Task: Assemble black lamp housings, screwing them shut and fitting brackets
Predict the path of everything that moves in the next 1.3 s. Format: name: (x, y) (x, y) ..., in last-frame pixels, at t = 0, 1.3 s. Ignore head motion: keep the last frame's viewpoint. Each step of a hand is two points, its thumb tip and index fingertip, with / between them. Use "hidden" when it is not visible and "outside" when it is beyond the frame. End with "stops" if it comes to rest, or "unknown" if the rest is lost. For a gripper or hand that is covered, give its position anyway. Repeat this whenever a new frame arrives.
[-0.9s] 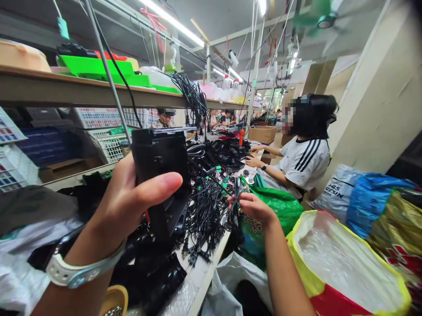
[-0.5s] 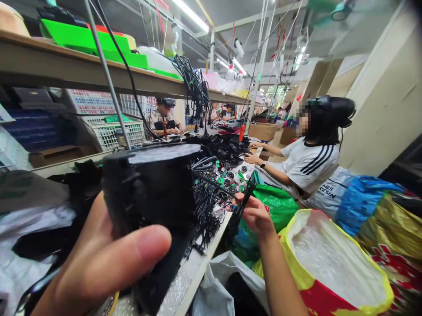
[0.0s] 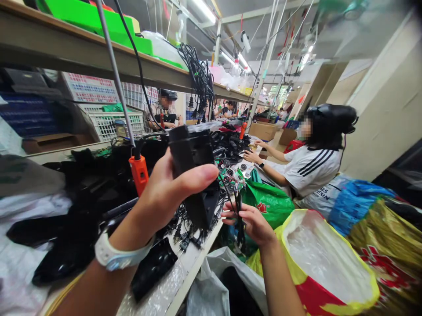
wired motor and circuit board assembly with power cord: (236, 211) (224, 228)
right hand: (239, 213)/(228, 204) (219, 219)/(221, 226)

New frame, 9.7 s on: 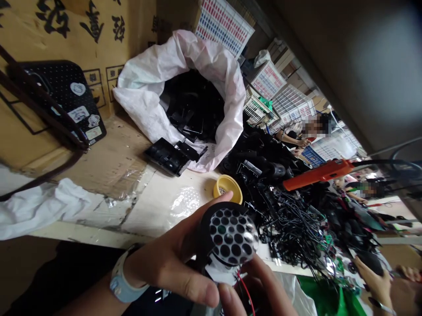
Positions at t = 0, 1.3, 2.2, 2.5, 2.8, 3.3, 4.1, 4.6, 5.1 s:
black lamp housing half with honeycomb lens: (221, 235) (191, 213) (205, 212) (208, 208) (192, 200) (188, 193) (187, 188) (192, 188) (201, 208)
wired motor and circuit board assembly with power cord: hidden (204, 221) (208, 226) (204, 221) (188, 213) (186, 210) (185, 208) (189, 207) (196, 229)
left hand: (210, 313)/(229, 200) (192, 191)/(199, 180) (207, 211)/(209, 183) (198, 247)/(211, 189) (190, 220)/(192, 177) (190, 221)/(180, 163) (186, 213)/(173, 163) (189, 221)/(194, 186) (170, 225)/(222, 229)

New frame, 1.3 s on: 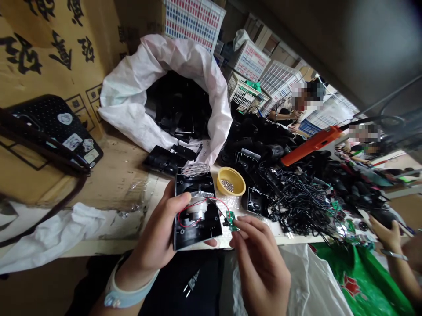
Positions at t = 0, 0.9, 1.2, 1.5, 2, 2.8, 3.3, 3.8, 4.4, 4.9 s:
black lamp housing half with honeycomb lens: (196, 209) (209, 206) (211, 201) (195, 197) (190, 192) (188, 187) (191, 188) (201, 203) (207, 213) (202, 221)
wired motor and circuit board assembly with power cord: (210, 213) (214, 218) (209, 214) (195, 210) (191, 207) (190, 206) (193, 204) (200, 221) (203, 232) (231, 236)
left hand: (191, 189)/(198, 178) (210, 205)/(208, 179) (208, 236)/(211, 183) (196, 215)/(191, 177) (196, 216)/(177, 167) (192, 210)/(170, 168) (194, 216)/(194, 185) (177, 223)/(223, 216) (176, 238)/(225, 239) (176, 236)/(231, 238)
right hand: (236, 238)/(233, 227) (224, 246)/(197, 237) (220, 243)/(216, 214) (219, 242)/(223, 228) (229, 231)/(221, 219) (216, 212)/(209, 220) (225, 244)/(209, 215) (230, 235)/(227, 233) (239, 234)/(225, 229) (269, 232)/(266, 239)

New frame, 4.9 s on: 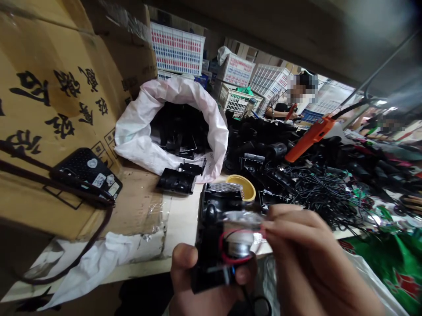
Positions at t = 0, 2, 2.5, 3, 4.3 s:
black lamp housing half with honeycomb lens: (214, 230) (198, 232) (187, 239) (195, 220) (158, 218)
wired motor and circuit board assembly with power cord: (239, 239) hidden (282, 219) (235, 209) (225, 214)
left hand: (194, 247)/(243, 242) (173, 233)/(205, 217) (150, 285)/(190, 226) (197, 241)/(202, 214) (148, 233)/(159, 195)

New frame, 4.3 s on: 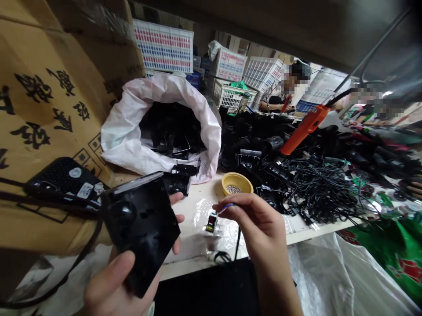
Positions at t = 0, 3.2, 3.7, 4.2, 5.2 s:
black lamp housing half with honeycomb lens: (142, 230) hidden hidden (163, 214) (181, 237)
wired motor and circuit board assembly with power cord: (218, 218) (186, 269) (199, 270) (175, 231) (181, 257)
right hand: (230, 206)/(227, 206) (184, 227)/(174, 247) (190, 274)/(198, 227) (200, 300)/(202, 246) (229, 280)/(209, 296)

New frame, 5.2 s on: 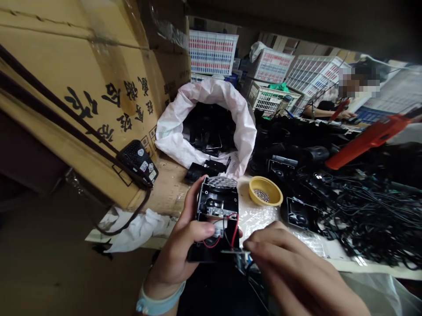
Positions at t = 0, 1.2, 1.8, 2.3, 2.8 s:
black lamp housing half with honeycomb lens: (216, 215) (195, 205) (201, 204) (208, 206) (198, 205)
wired motor and circuit board assembly with power cord: (218, 228) (198, 221) (202, 220) (212, 222) (198, 217)
left hand: (210, 219)/(205, 179) (189, 231)/(180, 182) (210, 231)/(181, 177) (219, 232)/(187, 178) (203, 227)/(195, 192)
right hand: (257, 258)/(243, 260) (227, 254)/(224, 250) (239, 249)/(226, 230) (237, 240)/(226, 233) (232, 258)/(214, 232)

